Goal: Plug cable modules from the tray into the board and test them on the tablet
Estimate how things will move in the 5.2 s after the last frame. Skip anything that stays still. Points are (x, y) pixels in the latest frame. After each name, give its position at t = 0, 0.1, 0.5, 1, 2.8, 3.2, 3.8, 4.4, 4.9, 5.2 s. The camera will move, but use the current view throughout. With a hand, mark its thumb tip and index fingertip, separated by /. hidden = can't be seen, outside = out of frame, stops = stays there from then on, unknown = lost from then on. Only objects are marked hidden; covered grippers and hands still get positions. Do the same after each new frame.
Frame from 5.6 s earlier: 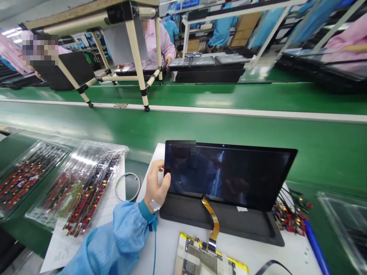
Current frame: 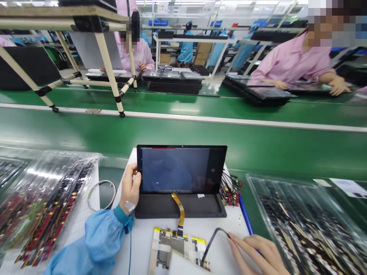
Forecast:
black flex cable module: hidden hidden (213, 244) (225, 252) outside stops
left hand: (139, 171)/(142, 166) (139, 171)/(141, 166) (139, 171)/(141, 166) (131, 175)/(127, 163) unknown

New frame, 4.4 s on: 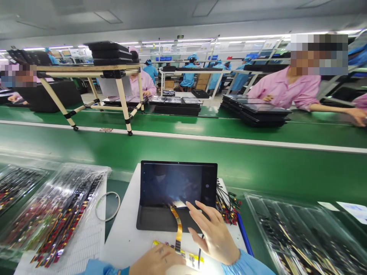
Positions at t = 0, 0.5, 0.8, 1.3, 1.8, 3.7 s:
white foam pad: (183, 271) (183, 271) (183, 271) (183, 271) (183, 271) outside
left hand: outside/(194, 270) outside/(184, 261) outside/(183, 263) outside/(187, 264) outside/(187, 268) outside
right hand: (195, 222)/(189, 213) (187, 236)/(184, 211) (185, 236)/(183, 210) (204, 231)/(199, 205) (203, 236)/(200, 209) outside

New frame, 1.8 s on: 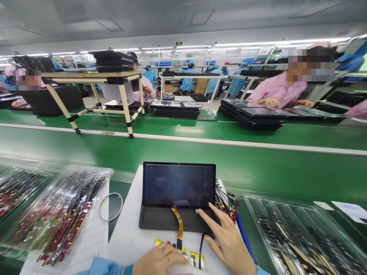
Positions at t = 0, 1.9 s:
white foam pad: (186, 270) outside
left hand: outside/(189, 265) outside
right hand: (204, 234)/(200, 208) outside

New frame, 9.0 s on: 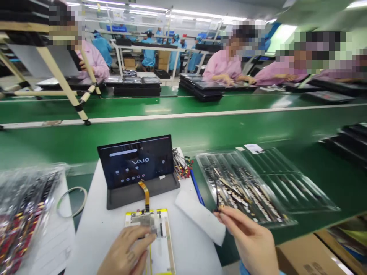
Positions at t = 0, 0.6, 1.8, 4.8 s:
black flex cable module: (217, 195) (165, 204) (163, 205) (167, 195)
left hand: (136, 250)/(153, 240) (150, 234)/(160, 230) (164, 249)/(164, 230) (151, 242)/(155, 211)
right hand: (221, 215)/(218, 207) (172, 229)/(164, 228) (170, 230)/(162, 228) (176, 163)/(173, 153)

